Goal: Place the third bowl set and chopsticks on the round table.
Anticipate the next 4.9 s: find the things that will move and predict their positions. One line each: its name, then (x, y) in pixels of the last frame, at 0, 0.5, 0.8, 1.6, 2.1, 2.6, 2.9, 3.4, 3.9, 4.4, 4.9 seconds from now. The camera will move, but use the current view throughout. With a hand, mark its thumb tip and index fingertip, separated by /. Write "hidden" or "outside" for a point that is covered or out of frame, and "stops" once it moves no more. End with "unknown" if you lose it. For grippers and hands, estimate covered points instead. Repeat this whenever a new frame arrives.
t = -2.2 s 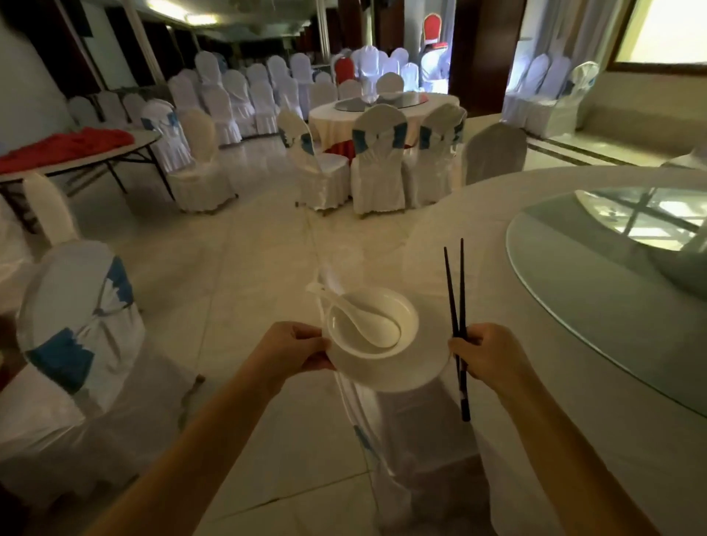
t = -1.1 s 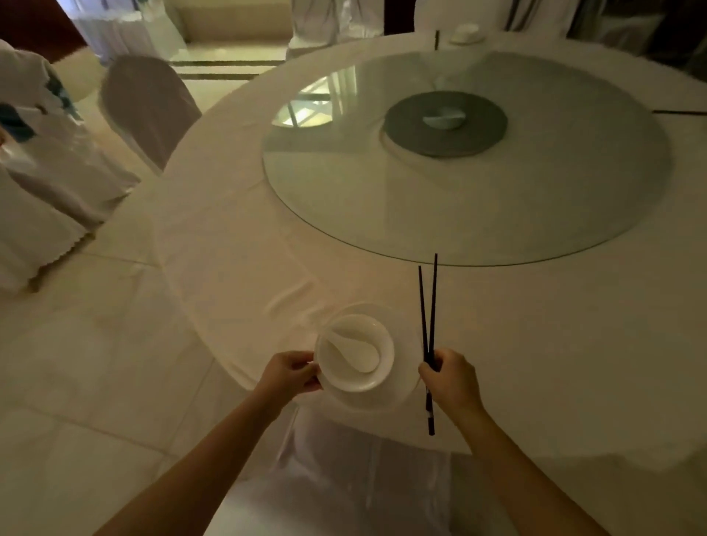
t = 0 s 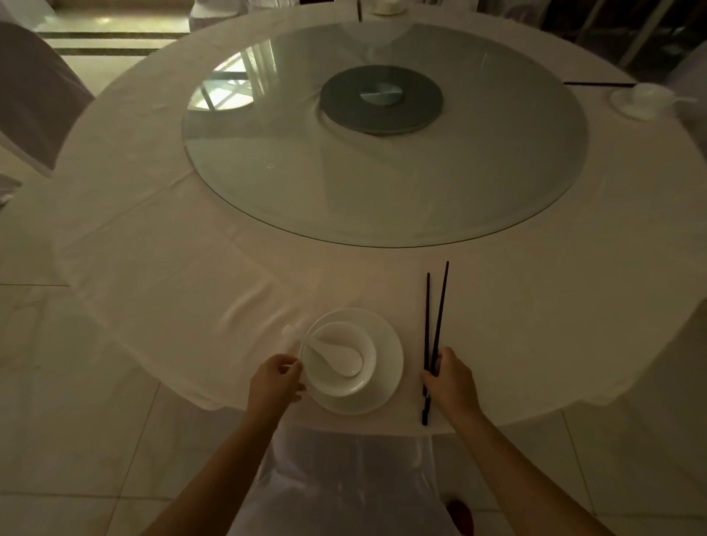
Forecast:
white bowl set with plate and spoon: (348, 360) (348, 361) (348, 360) (316, 329) (316, 329) hidden hidden hidden hidden hidden hidden
left hand: (297, 361)/(301, 362) (308, 364)/(310, 369) (311, 362)/(314, 365) (535, 368)/(517, 354) outside outside outside outside outside outside outside
right hand: (424, 369)/(433, 359) (427, 375)/(438, 363) (429, 372)/(440, 373) (602, 377)/(593, 359) outside outside outside outside outside outside outside

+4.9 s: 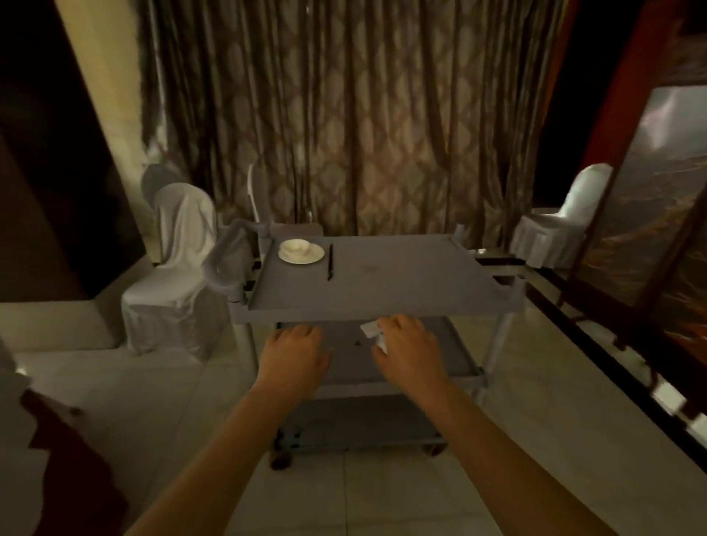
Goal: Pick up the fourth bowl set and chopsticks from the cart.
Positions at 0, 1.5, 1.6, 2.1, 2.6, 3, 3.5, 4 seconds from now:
white bowl set with plate and spoon: (299, 251) (299, 251) (299, 251) (300, 253) (303, 268) (301, 267) (268, 235) (186, 262)
pair of black chopsticks: (330, 262) (330, 262) (330, 265) (336, 263) (328, 253) (322, 254) (293, 219) (215, 236)
left hand: (328, 344)/(316, 336) (290, 259)/(286, 265) (290, 260)/(292, 264) (294, 265)/(295, 263) (288, 275)/(289, 274) (287, 274)/(288, 268) (255, 241)/(256, 240) (171, 293)/(170, 287)
right hand: (373, 336)/(378, 318) (325, 265)/(333, 263) (327, 266)/(333, 266) (333, 265)/(336, 266) (327, 257)/(330, 258) (321, 260)/(327, 257) (290, 224)/(296, 224) (206, 246)/(211, 251)

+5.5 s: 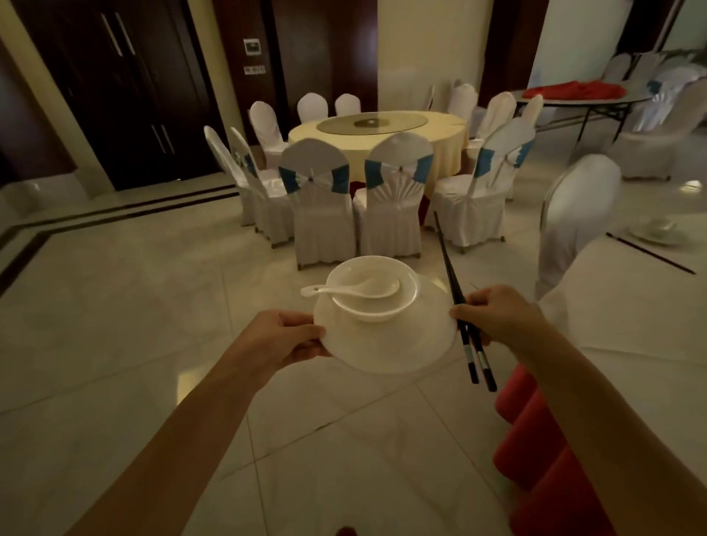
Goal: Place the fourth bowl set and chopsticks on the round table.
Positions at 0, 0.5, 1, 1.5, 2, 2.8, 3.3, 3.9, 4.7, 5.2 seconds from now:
white bowl set with plate and spoon: (382, 312) (398, 182) (445, 137) (472, 122) (523, 108) (606, 96) (679, 95) outside outside outside
pair of black chopsticks: (461, 306) (450, 199) (479, 150) (501, 133) (549, 118) (630, 104) (702, 103) outside outside outside
left hand: (324, 330)/(335, 323) (368, 197)/(374, 192) (421, 152)/(424, 148) (454, 129)/(457, 128) (507, 114)/(510, 115) (590, 101)/(593, 100) (664, 97)/(668, 94) outside outside outside
right hand: (449, 310)/(452, 321) (442, 200)/(443, 205) (473, 153)/(473, 156) (497, 133)/(497, 137) (545, 120)/(544, 124) (626, 105)/(624, 109) (700, 103)/(696, 106) outside outside outside

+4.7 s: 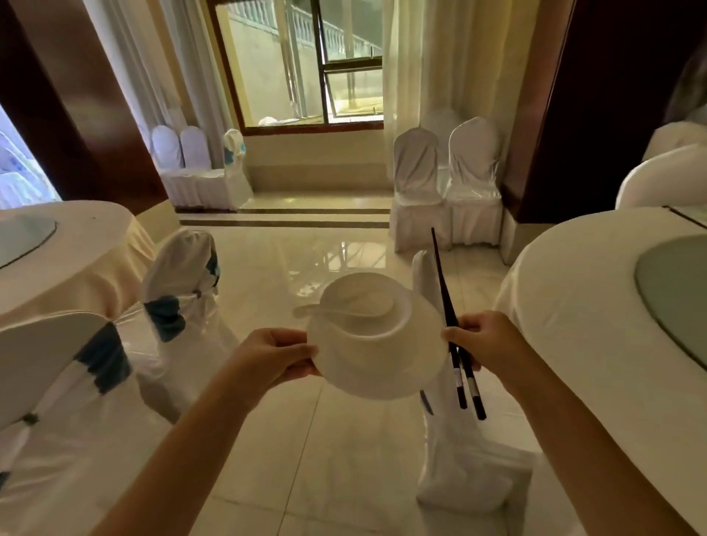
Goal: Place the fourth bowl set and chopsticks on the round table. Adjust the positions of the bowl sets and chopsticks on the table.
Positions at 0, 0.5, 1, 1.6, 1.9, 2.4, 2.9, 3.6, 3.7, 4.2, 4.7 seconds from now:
white bowl set with plate and spoon: (374, 333) (417, 223) (467, 195) (556, 259) (568, 290) (565, 297) (565, 294) (565, 292) (565, 292) (561, 290) (550, 276)
pair of black chopsticks: (454, 327) (473, 241) (523, 234) (594, 322) (590, 353) (589, 370) (605, 379) (599, 374) stops
left hand: (318, 342)/(328, 336) (381, 230)/(389, 226) (446, 201)/(451, 200) (535, 262)/(543, 264) (545, 294)/(553, 292) (546, 299)/(555, 297) (546, 300)/(556, 296) (547, 300)/(556, 295) (547, 299)/(556, 295) (542, 298)/(550, 293) (539, 282)/(547, 284)
right hand: (442, 326)/(439, 330) (464, 239)/(460, 240) (510, 224)/(507, 228) (581, 309)/(574, 308) (580, 342)/(575, 337) (580, 353)/(573, 357) (611, 365)/(598, 365) (582, 356)/(591, 362) (580, 356)/(589, 362) (575, 355)/(584, 363) (562, 287)/(574, 281)

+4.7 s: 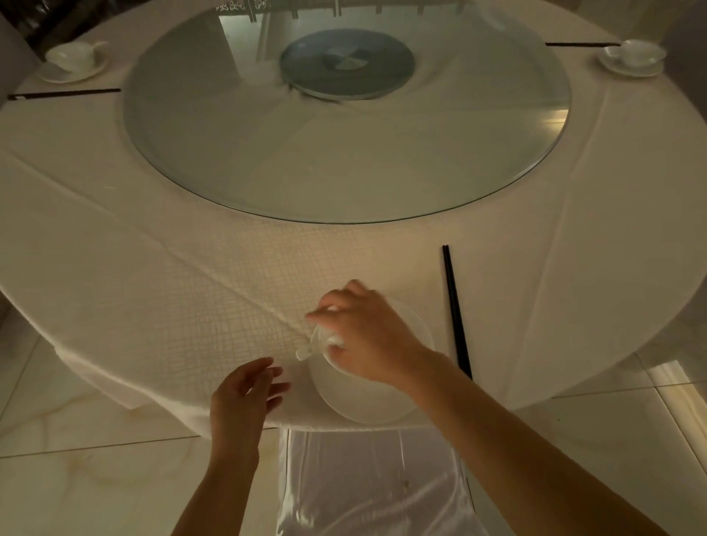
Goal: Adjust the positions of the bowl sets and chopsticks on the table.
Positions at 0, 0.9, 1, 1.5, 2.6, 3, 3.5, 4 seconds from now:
white bowl set with plate and spoon: (365, 376) (372, 352) (373, 352) (376, 358) (375, 356) (361, 351) stops
left hand: (269, 372)/(272, 355) (334, 334)/(338, 323) (337, 341)/(341, 330) (340, 357)/(343, 348) (332, 354)/(335, 347) (324, 352)/(326, 350) (675, 409)/(642, 332) outside
right hand: (329, 338)/(309, 311) (391, 398)/(383, 376) (409, 385)/(398, 367) (444, 353)/(438, 352) (438, 346)/(433, 353) (470, 350)/(466, 350) outside unknown

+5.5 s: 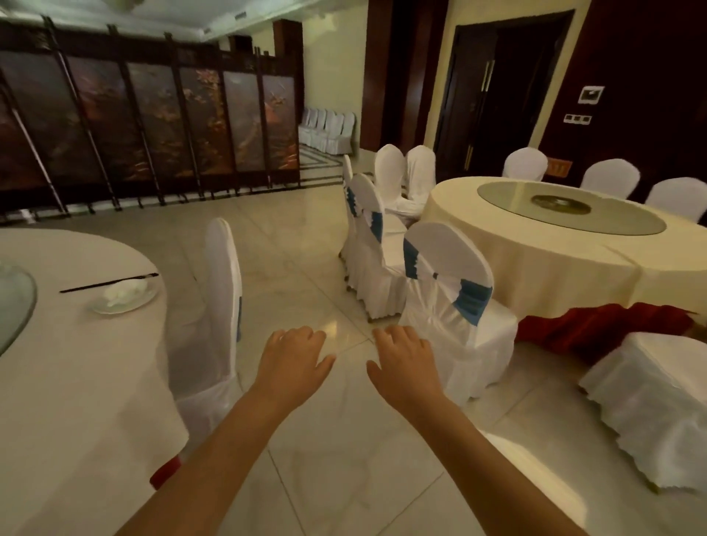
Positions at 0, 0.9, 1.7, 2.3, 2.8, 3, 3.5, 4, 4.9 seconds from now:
white bowl set with plate and spoon: (125, 295) (125, 295) (125, 295) (125, 295) (125, 295) (125, 295) (128, 296) (131, 295) (139, 288)
pair of black chopsticks: (109, 283) (109, 283) (109, 283) (109, 283) (109, 283) (109, 283) (117, 283) (122, 278) (116, 263)
left hand: (336, 349)/(323, 342) (314, 225)/(304, 229) (234, 199)/(222, 204) (153, 225)/(139, 229) (121, 280)/(118, 288) (130, 308)/(132, 314) (134, 309)/(134, 307) (142, 307)/(143, 306) (141, 296)/(144, 299)
right hand: (368, 351)/(373, 327) (326, 224)/(324, 213) (242, 202)/(233, 196) (153, 214)/(139, 213) (122, 253)/(112, 255) (130, 271)/(124, 272) (133, 280)/(131, 277) (136, 281)/(139, 275) (124, 292)/(104, 300)

